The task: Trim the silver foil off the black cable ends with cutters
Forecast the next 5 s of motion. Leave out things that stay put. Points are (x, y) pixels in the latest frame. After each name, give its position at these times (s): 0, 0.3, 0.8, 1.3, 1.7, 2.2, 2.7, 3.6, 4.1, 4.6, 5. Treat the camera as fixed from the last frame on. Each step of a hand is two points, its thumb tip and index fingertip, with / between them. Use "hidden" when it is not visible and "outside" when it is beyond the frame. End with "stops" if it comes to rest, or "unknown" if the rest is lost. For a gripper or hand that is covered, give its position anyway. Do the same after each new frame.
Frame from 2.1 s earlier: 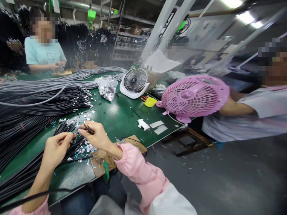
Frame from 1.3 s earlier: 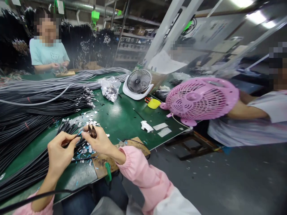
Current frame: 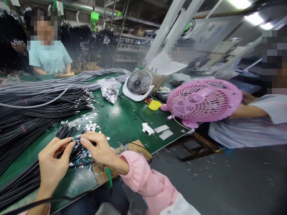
small dark cutters: (92, 142) (93, 142) (93, 143) (90, 141) (92, 133) (95, 138) (93, 141) (93, 139) (94, 141) stops
black cable with foil end: (62, 152) (64, 151) (65, 149) (64, 153) (67, 150) (68, 152) (69, 151) (63, 151) (64, 153) (68, 155) (67, 154)
left hand: (74, 141)/(75, 139) (74, 141)/(75, 137) (73, 140)/(71, 157) (79, 146)/(79, 153) (78, 145)/(80, 149) (78, 144)/(81, 154) (79, 144)/(82, 151) (72, 143)/(74, 140) (73, 144)/(75, 140) (74, 144)/(77, 140) (73, 143)/(74, 143)
right hand: (79, 138)/(72, 139) (79, 138)/(74, 141) (79, 139)/(75, 141) (78, 140)/(83, 144) (78, 141)/(85, 145) (81, 138)/(87, 143) (84, 135)/(90, 145) (81, 137)/(76, 135) (81, 139)/(75, 141) (81, 140)/(75, 144) (81, 138)/(78, 146)

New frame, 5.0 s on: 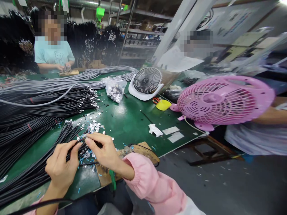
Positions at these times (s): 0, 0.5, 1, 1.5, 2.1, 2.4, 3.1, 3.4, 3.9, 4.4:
small dark cutters: (97, 143) (98, 144) (99, 142) (97, 139) (102, 133) (103, 136) (98, 146) (99, 140) (99, 140) (98, 146)
left hand: (76, 143)/(77, 142) (75, 140)/(76, 156) (81, 147)/(81, 157) (84, 145)/(80, 150) (81, 146)/(78, 158) (79, 144)/(78, 154) (79, 141)/(80, 145) (81, 143)/(81, 147) (81, 143)/(82, 147) (82, 143)/(83, 147)
right hand: (84, 138)/(81, 146) (84, 140)/(83, 144) (81, 146)/(89, 151) (91, 132)/(93, 141) (91, 131)/(100, 142) (90, 134)/(91, 137) (85, 143)/(84, 147) (86, 139)/(87, 146) (88, 144)/(90, 148) (88, 141)/(85, 142)

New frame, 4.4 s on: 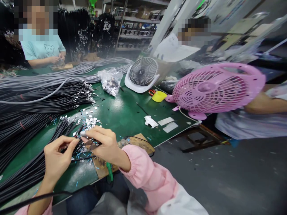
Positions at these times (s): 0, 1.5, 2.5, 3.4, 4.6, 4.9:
small dark cutters: (93, 141) (93, 136) (94, 138) (87, 143) (91, 136) (91, 139)
black cable with foil end: hidden hidden hidden (61, 136) (61, 147) (60, 147)
left hand: (77, 139)/(78, 143) (75, 138)/(76, 143) (76, 138)/(78, 142) (69, 133)/(67, 131) (74, 140)/(71, 144) (74, 139)/(71, 145)
right hand: (83, 136)/(80, 138) (81, 137)/(76, 129) (86, 138)/(77, 132) (86, 142)/(78, 145) (79, 136)/(76, 130) (78, 138)/(73, 138)

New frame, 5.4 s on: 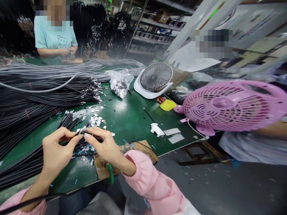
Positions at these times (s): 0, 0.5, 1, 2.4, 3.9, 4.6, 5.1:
small dark cutters: (96, 137) (98, 135) (100, 137) (94, 138) (102, 134) (103, 127) (100, 135)
black cable with foil end: (65, 142) (66, 139) (69, 140) (73, 138) (73, 144) (77, 139) (72, 145)
left hand: (80, 133)/(77, 139) (84, 132)/(78, 139) (83, 134)/(82, 142) (83, 135)/(82, 139) (80, 133)/(82, 136) (79, 135)/(83, 143) (77, 134)/(81, 136)
right hand: (82, 134)/(76, 131) (82, 133)/(82, 135) (88, 134)/(83, 139) (89, 132)/(85, 133) (89, 129)/(92, 139) (87, 132)/(88, 135) (89, 134)/(89, 141)

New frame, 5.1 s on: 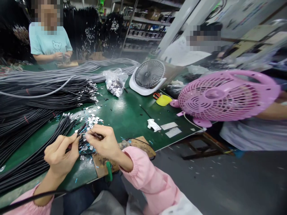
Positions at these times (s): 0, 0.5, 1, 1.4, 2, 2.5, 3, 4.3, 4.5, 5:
small dark cutters: (96, 135) (96, 138) (97, 138) (97, 138) (97, 138) (94, 135) (94, 128) (99, 128) (99, 129) (98, 131)
black cable with foil end: (70, 146) (66, 149) (67, 150) (67, 150) (65, 143) (68, 142) (68, 141) (67, 140) (67, 142) (69, 143)
left hand: (74, 135)/(78, 137) (71, 138)/(74, 140) (73, 138)/(75, 139) (73, 138)/(75, 140) (74, 133)/(76, 145) (80, 134)/(78, 147) (81, 137)/(82, 139) (80, 134)/(79, 136) (82, 135)/(80, 136) (81, 135)/(81, 138)
right hand: (86, 135)/(86, 141) (82, 133)/(76, 137) (84, 133)/(78, 139) (83, 134)/(77, 137) (85, 132)/(79, 133) (79, 132)/(86, 138) (81, 134)/(84, 134) (85, 126)/(94, 135) (85, 130)/(90, 138) (87, 131)/(92, 139)

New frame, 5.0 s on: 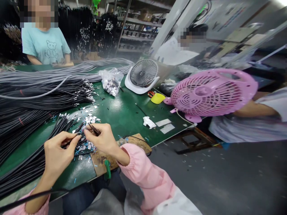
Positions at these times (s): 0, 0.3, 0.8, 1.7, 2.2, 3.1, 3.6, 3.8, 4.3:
small dark cutters: (95, 130) (95, 131) (95, 130) (94, 134) (96, 128) (94, 136) stops
black cable with foil end: (67, 143) (66, 144) (67, 145) (67, 144) (67, 144) (59, 144) (61, 148) (64, 148) (62, 145)
left hand: (78, 135)/(79, 138) (78, 134)/(78, 138) (78, 135)/(78, 139) (79, 135)/(79, 139) (82, 137)/(80, 142) (72, 135)/(74, 139) stops
right hand: (85, 131)/(90, 138) (84, 132)/(86, 138) (85, 131)/(89, 138) (85, 134)/(92, 142) (80, 133)/(83, 137) (80, 133)/(74, 135) (80, 133)/(74, 132) stops

